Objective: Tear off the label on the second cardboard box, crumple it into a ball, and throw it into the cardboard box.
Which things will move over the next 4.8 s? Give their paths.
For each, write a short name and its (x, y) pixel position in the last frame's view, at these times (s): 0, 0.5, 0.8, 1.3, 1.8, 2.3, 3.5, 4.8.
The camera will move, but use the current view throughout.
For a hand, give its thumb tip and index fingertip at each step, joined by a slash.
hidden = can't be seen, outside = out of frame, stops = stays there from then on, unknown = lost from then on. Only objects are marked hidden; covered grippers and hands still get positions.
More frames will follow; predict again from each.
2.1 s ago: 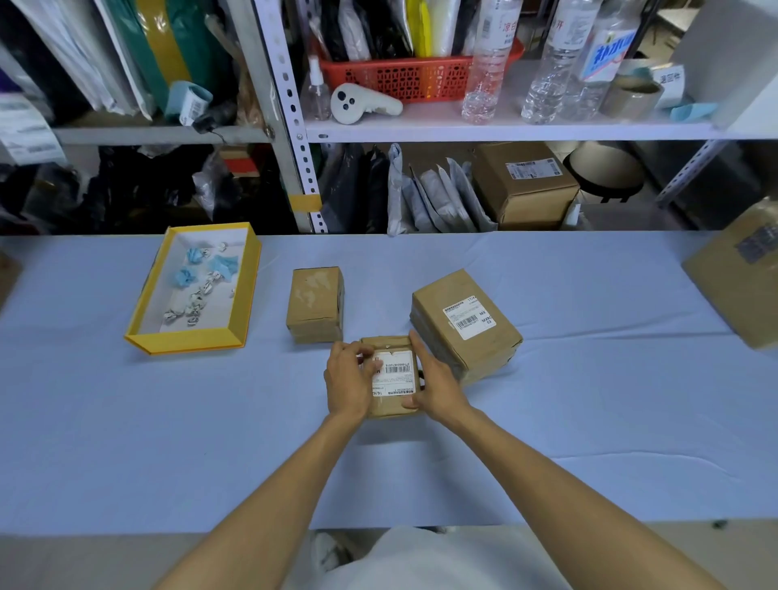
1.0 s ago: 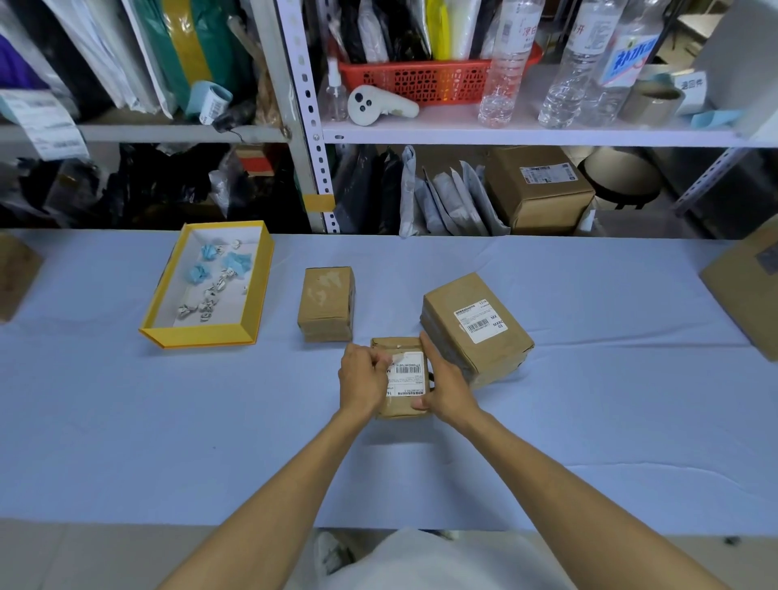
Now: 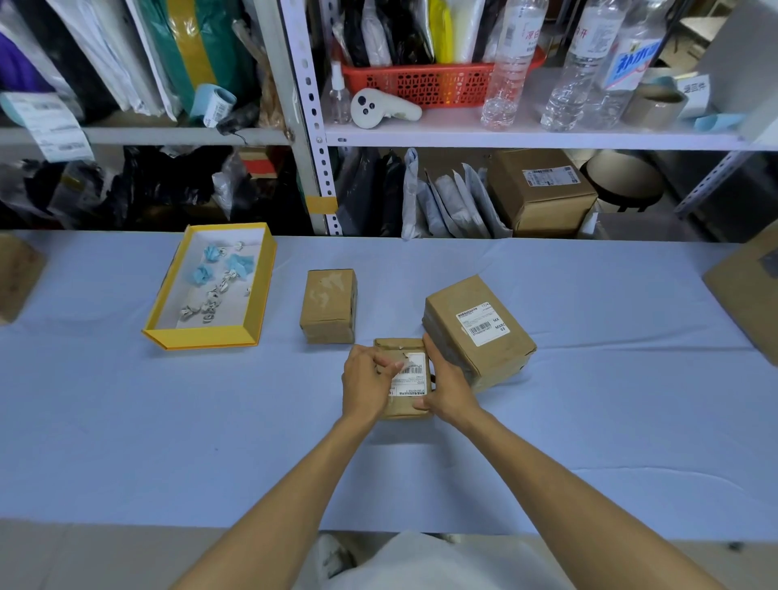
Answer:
white barcode shipping label: (408, 375) (409, 376) (408, 375) (409, 375) (409, 375) (408, 376) (404, 379) (363, 332)
left hand: (401, 359)/(393, 368) (398, 360)/(391, 371) (396, 361)/(390, 370) (396, 361)/(391, 370) (399, 370)/(391, 369) (401, 379)/(391, 370) (385, 370)/(378, 374) (390, 384)/(387, 340)
right hand: (414, 407)/(427, 335) (413, 405)/(428, 335) (412, 406)/(427, 336) (413, 406)/(428, 337) (412, 405)/(427, 337) (415, 418)/(423, 342) (414, 418)/(428, 340) (415, 390)/(417, 347)

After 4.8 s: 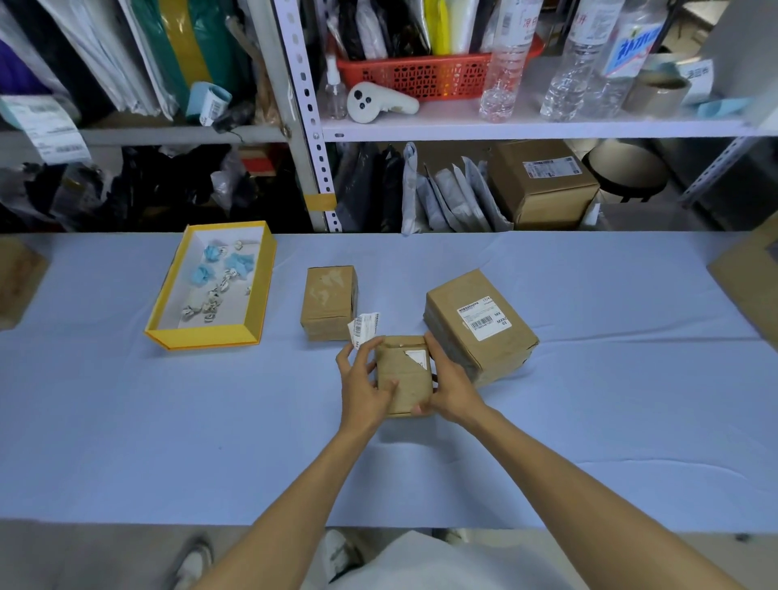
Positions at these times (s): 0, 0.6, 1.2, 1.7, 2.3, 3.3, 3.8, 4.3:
white barcode shipping label: (363, 328) (372, 328) (377, 328) (378, 326) (369, 330) (354, 332) (371, 359) hidden
left hand: (391, 380)/(388, 336) (401, 377)/(402, 352) (410, 358)/(407, 355) (404, 353)/(401, 352) (374, 341)/(373, 343) (350, 346)/(349, 335) (386, 389)/(375, 346) (390, 394)/(374, 352)
right hand: (417, 386)/(419, 342) (413, 409)/(427, 334) (410, 405)/(425, 335) (414, 413)/(430, 335) (413, 413)/(427, 335) (412, 416)/(427, 336) (413, 410)/(417, 339) (401, 368)/(422, 337)

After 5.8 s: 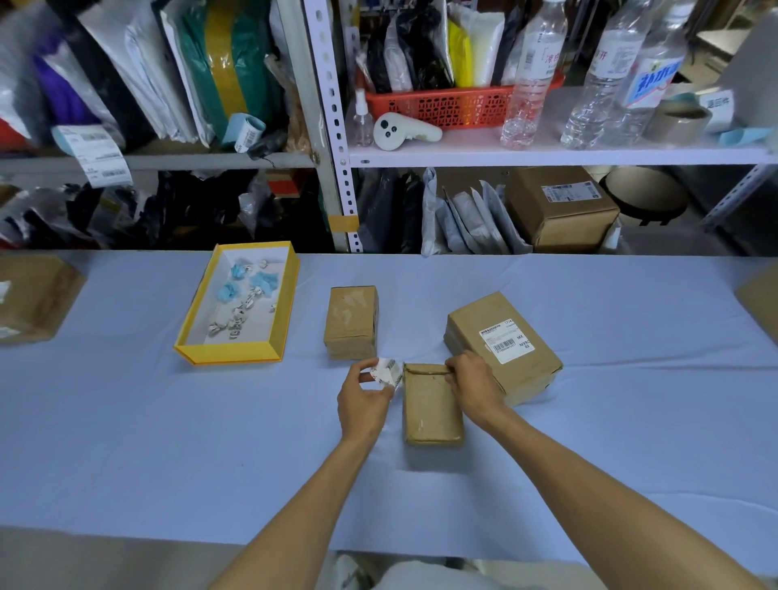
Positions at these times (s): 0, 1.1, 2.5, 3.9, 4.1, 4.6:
small flat cardboard box: (433, 404) (431, 353) (434, 323) stops
white barcode shipping label: (387, 372) (402, 327) (426, 319) (451, 313) (451, 314) (442, 308)
left hand: (394, 384)/(380, 360) (416, 365)/(404, 320) (427, 320)/(430, 313) (459, 316)/(454, 298) (460, 323)/(461, 307) (443, 311)/(438, 309)
right hand: (459, 376)/(455, 387) (450, 354)/(446, 336) (430, 316)/(430, 309) (456, 311)/(454, 309) (451, 313)/(451, 309) (443, 312)/(440, 300)

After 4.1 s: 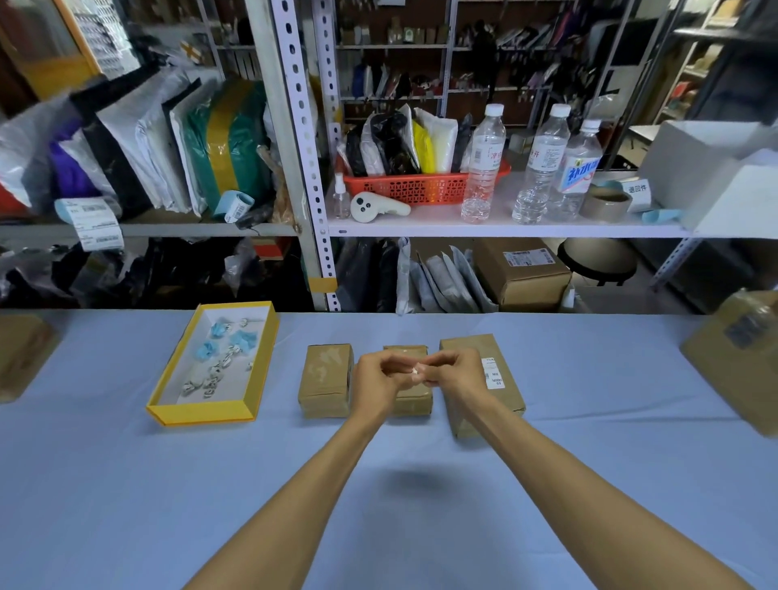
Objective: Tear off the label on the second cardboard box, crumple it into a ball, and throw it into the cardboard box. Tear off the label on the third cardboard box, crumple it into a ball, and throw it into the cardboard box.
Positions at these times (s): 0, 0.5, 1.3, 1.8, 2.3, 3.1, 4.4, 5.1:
white barcode shipping label: (416, 371) (407, 365) (536, 367) (632, 348) (736, 349) outside hidden hidden
left hand: (423, 379)/(423, 364) (408, 368)/(403, 366) (532, 366)/(531, 355) (625, 354)/(629, 348) (728, 353)/(730, 347) outside (590, 371)/(583, 371) (489, 371)/(489, 373)
right hand: (416, 370)/(416, 366) (407, 369)/(404, 358) (541, 369)/(541, 364) (639, 347)/(635, 343) (735, 353)/(738, 350) outside (639, 343)/(625, 339) (557, 355)/(552, 348)

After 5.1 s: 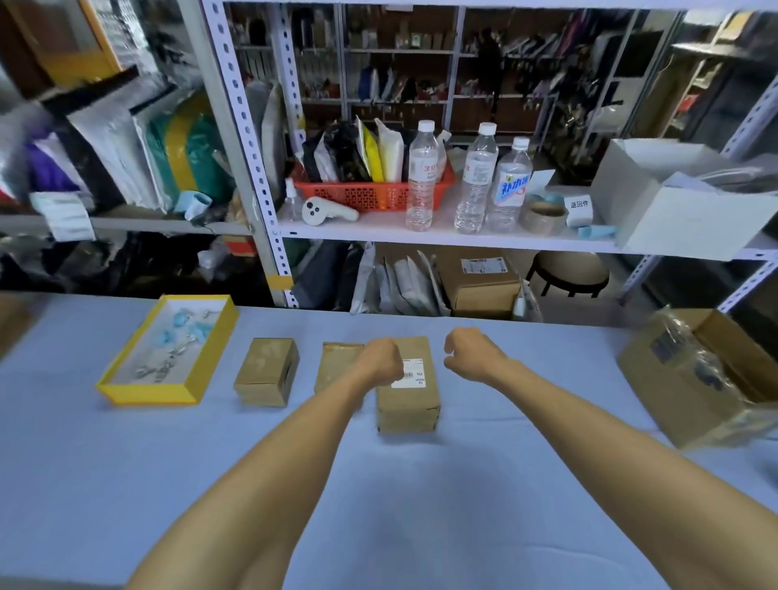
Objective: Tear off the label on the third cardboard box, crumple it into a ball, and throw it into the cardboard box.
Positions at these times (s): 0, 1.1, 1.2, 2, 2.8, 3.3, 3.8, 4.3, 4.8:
larger closed cardboard box: (407, 383) (406, 377) (410, 380) (411, 408) stops
square white barcode label: (408, 373) (406, 377) (411, 383) (411, 413) stops
left hand: (391, 369)/(392, 370) (405, 410)/(380, 387) (407, 418)/(383, 391) (392, 447)/(385, 395) (390, 451)/(394, 404) (394, 414)/(394, 397) (402, 397)/(398, 398) stops
right hand: (455, 357)/(456, 351) (419, 403)/(431, 384) (425, 410)/(437, 390) (421, 450)/(435, 417) (423, 450)/(438, 414) (422, 449)/(437, 415) (424, 447)/(439, 414) (420, 451)/(435, 410) (422, 450)/(447, 380)

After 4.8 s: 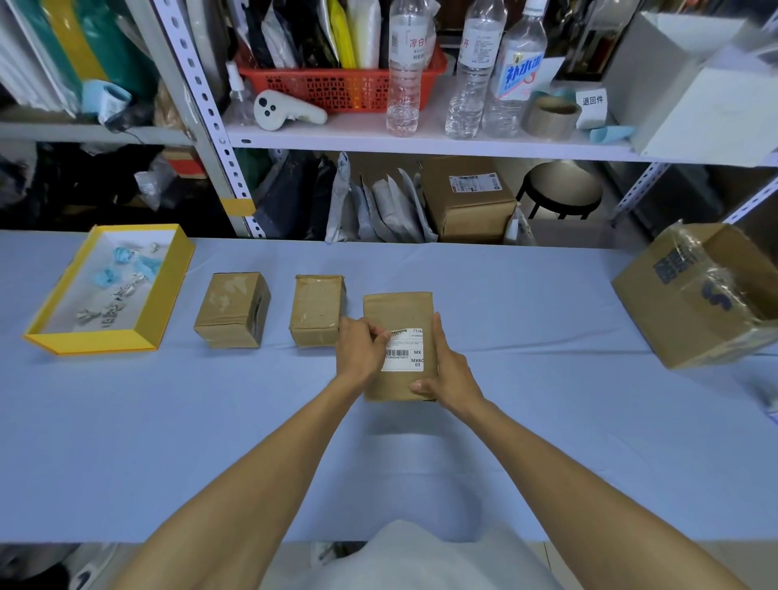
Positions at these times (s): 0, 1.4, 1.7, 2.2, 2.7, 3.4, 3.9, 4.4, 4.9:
left hand: (387, 331)/(383, 337) (387, 333)/(383, 339) (387, 337)/(383, 344) (390, 344)/(384, 352) (395, 346)/(391, 355) (397, 348)/(395, 354) (394, 345)/(395, 345) (397, 343)/(390, 340) (398, 337)/(395, 341)
right hand: (413, 386)/(440, 311) (412, 383)/(439, 311) (413, 383)/(440, 312) (413, 385)/(443, 315) (411, 386)/(440, 314) (413, 374)/(442, 313) (415, 381)/(442, 312) (416, 383)/(439, 316) (427, 343)/(421, 342)

